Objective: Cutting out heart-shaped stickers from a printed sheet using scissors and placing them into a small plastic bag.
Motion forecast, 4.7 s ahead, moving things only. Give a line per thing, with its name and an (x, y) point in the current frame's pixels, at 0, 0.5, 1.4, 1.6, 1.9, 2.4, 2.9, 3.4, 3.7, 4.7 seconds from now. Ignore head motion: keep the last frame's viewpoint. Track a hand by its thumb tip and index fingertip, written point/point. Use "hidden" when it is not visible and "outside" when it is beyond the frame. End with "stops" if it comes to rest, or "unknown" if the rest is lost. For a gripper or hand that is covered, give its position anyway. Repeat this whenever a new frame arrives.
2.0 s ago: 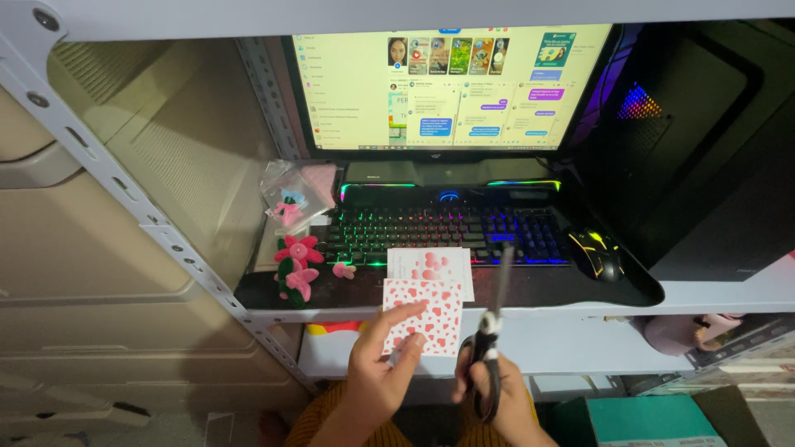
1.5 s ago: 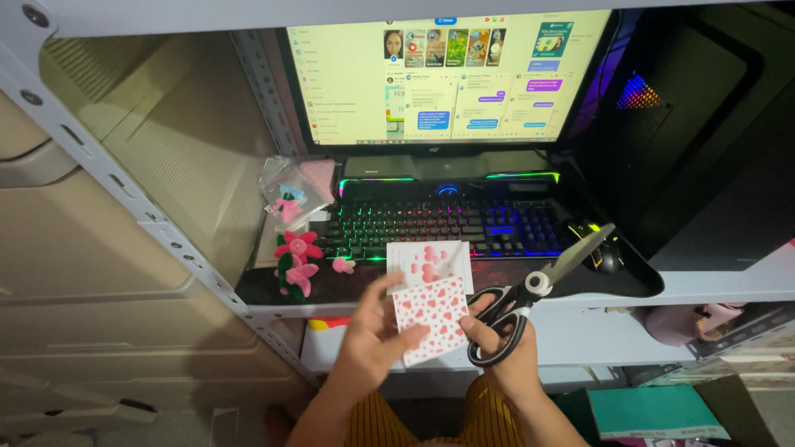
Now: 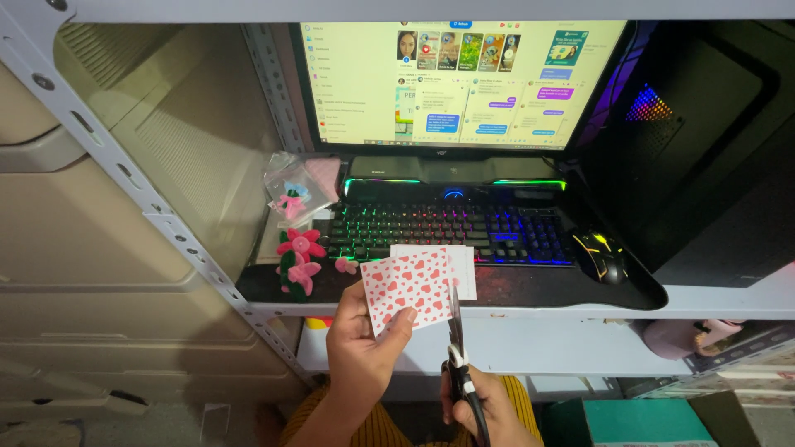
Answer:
black-handled scissors: (457, 359) (458, 359) (456, 361) (456, 360) (458, 356) (466, 354) (481, 373) (491, 340) (484, 340) (478, 342)
square paper with small red hearts: (407, 291) (406, 290) (403, 290) (407, 293) (408, 295) (412, 293) (397, 290) (400, 276) (390, 272) (520, 265)
left hand: (409, 314)/(390, 281) (408, 314)/(389, 280) (405, 314)/(384, 281) (408, 317)/(387, 281) (409, 319)/(389, 284) (409, 314)/(387, 278) (381, 288)/(365, 259) (382, 277)/(366, 247) (364, 274)/(355, 246) (419, 295)/(396, 257)
right hand: (460, 401)/(442, 406) (460, 399)/(445, 406) (455, 401)/(446, 411) (456, 398)/(444, 408) (455, 395)/(447, 403) (457, 391)/(446, 396) (483, 384)/(489, 396) (479, 355)/(492, 364) (472, 365)/(481, 359) (525, 293)/(522, 307)

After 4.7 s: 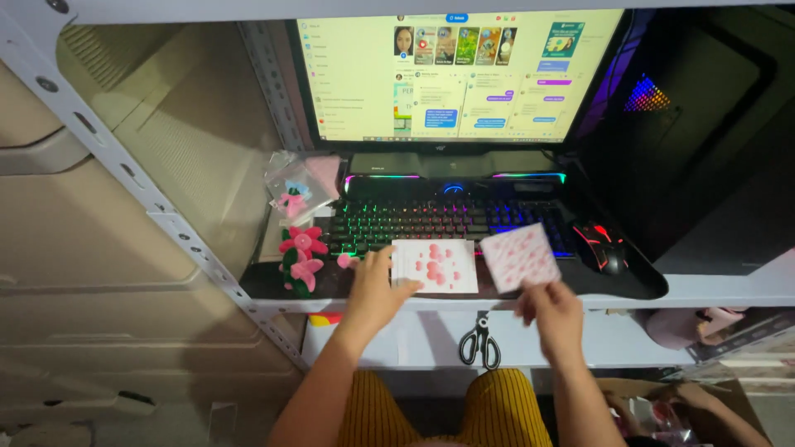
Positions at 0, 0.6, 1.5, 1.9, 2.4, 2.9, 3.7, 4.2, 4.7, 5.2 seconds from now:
black-handled scissors: (481, 328) (481, 328) (481, 328) (481, 328) (488, 328) (492, 337) (468, 375) (462, 343) (465, 335) (469, 337)
Valentine sheet with large pink hearts: (434, 266) (434, 266) (445, 265) (449, 265) (415, 234) (400, 230) (434, 266) (351, 285) (357, 270) (372, 270)
left hand: (421, 290)/(397, 253) (428, 285)/(395, 258) (414, 274)/(397, 242) (409, 266)/(406, 242) (360, 241)/(362, 228) (361, 265)/(349, 246) (387, 297)/(375, 272) (382, 313)/(368, 285) stops
right hand: (526, 286)/(523, 300) (483, 300)/(485, 281) (464, 297)/(459, 290) (463, 297)/(459, 291) (462, 350)/(459, 340) (481, 357)/(494, 351) (472, 401)/(459, 373) (466, 386)/(445, 339) (482, 400)/(448, 331) (483, 403)/(452, 333)

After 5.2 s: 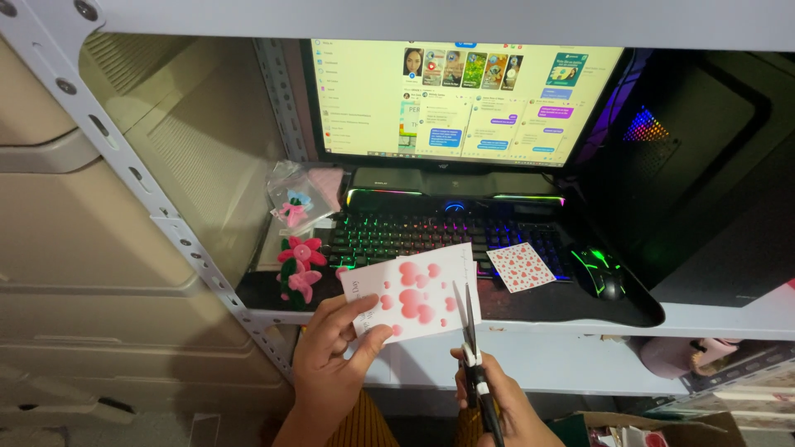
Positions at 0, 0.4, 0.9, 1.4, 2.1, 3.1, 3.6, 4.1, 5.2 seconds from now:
black-handled scissors: (472, 358) (471, 356) (472, 358) (482, 358) (476, 358) (459, 385) (455, 374) (453, 369) (462, 365)
Valentine sheet with large pink hearts: (410, 294) (408, 295) (410, 299) (422, 316) (414, 316) (401, 294) (396, 298) (395, 298) (410, 314)
left hand: (385, 331)/(372, 302) (383, 332)/(370, 303) (385, 334)/(373, 306) (398, 347)/(387, 318) (376, 335)/(377, 307) (405, 319)/(398, 279) (402, 324)/(397, 286) (402, 324)/(395, 281) (415, 337)/(410, 297)
right hand: (481, 426)/(450, 351) (483, 426)/(452, 351) (466, 405)/(454, 356) (481, 399)/(455, 368) (476, 398)/(458, 363) (468, 420)/(435, 384) (464, 416)/(434, 374) (467, 414)/(433, 371) (469, 414)/(439, 363)

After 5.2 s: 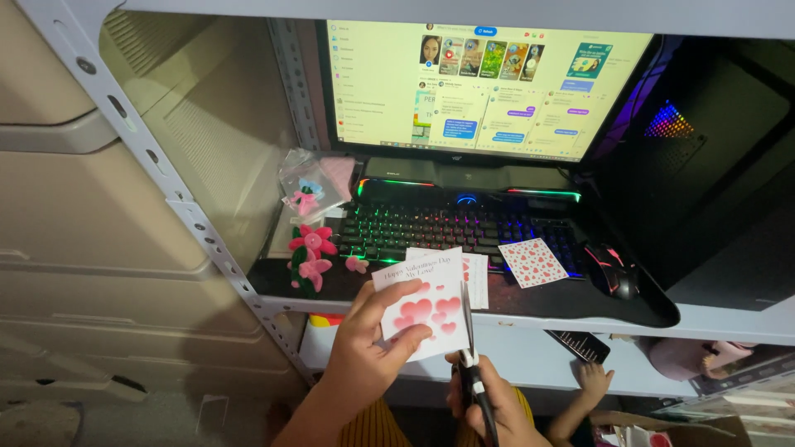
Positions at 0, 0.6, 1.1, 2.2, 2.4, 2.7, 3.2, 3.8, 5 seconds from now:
black-handled scissors: (471, 360) (474, 360) (477, 353) (460, 386) (462, 385) (465, 368) (463, 367) (463, 365) (473, 360)
Valentine sheet with large pink hearts: (420, 307) (427, 315) (430, 314) (413, 294) (415, 292) (424, 304) (420, 302) (420, 300) (425, 323)
left hand: (425, 330)/(421, 290) (433, 338)/(426, 295) (439, 345)/(421, 289) (408, 317)/(397, 282) (412, 320)/(399, 280) (420, 331)/(407, 291) (419, 329)/(403, 290) (419, 330)/(401, 290) (430, 348)/(416, 305)
right hand: (477, 409)/(447, 357) (474, 403)/(452, 372) (470, 388)/(456, 374) (457, 423)/(437, 388) (475, 422)/(438, 383) (474, 416)/(440, 369) (468, 415)/(440, 367) (469, 418)/(440, 368) (469, 398)/(449, 380)

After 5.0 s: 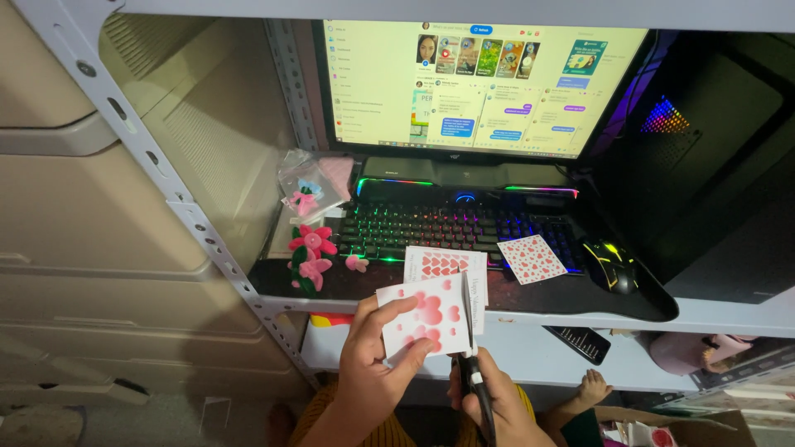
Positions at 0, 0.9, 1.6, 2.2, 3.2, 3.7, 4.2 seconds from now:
black-handled scissors: (472, 354) (516, 307) (454, 367) (456, 365) (453, 362) (466, 361) (462, 357)
Valentine sheet with large pink hearts: (424, 318) (436, 336) (401, 293) (405, 294) (404, 296) (418, 309) (420, 309)
left hand: (430, 343)/(415, 300) (427, 343)/(405, 274) (414, 306)/(414, 293) (418, 308)/(420, 292) (415, 311)/(419, 296) (429, 324)/(433, 311) (431, 323)/(435, 315)
right hand: (469, 392)/(449, 374) (464, 346)/(485, 311) (453, 422)/(433, 368) (463, 426)/(433, 368) (455, 415)/(433, 370) (468, 411)/(440, 362) (462, 404)/(440, 363)

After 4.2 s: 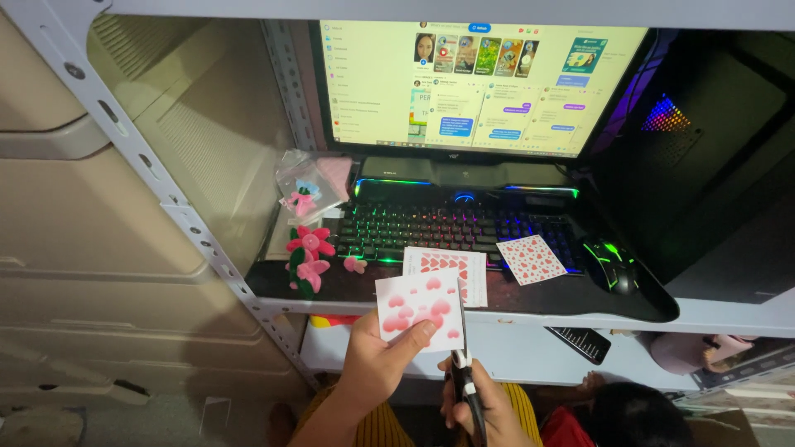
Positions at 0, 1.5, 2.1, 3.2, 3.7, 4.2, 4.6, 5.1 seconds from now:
black-handled scissors: (462, 359) (463, 330) (477, 339) stops
Valentine sheet with large pink hearts: (420, 312) (363, 349) (498, 322) (568, 272) (570, 265) (565, 266) stops
small clear plastic bag: (308, 186) (308, 186) (308, 186) (308, 186) (320, 170) (333, 175) (322, 193) (316, 198)
left hand: (431, 326)/(435, 317) (343, 359)/(333, 339) (356, 194)/(351, 198) (309, 129)/(298, 132) (283, 121)/(285, 121) (308, 153)/(313, 151) (302, 158)/(312, 157) (296, 161)/(307, 165)
right hand: (462, 408)/(440, 366) (449, 361)/(464, 338) (498, 337)/(503, 321) (568, 288)/(570, 286) (567, 279)/(567, 282) (563, 279)/(564, 279) stops

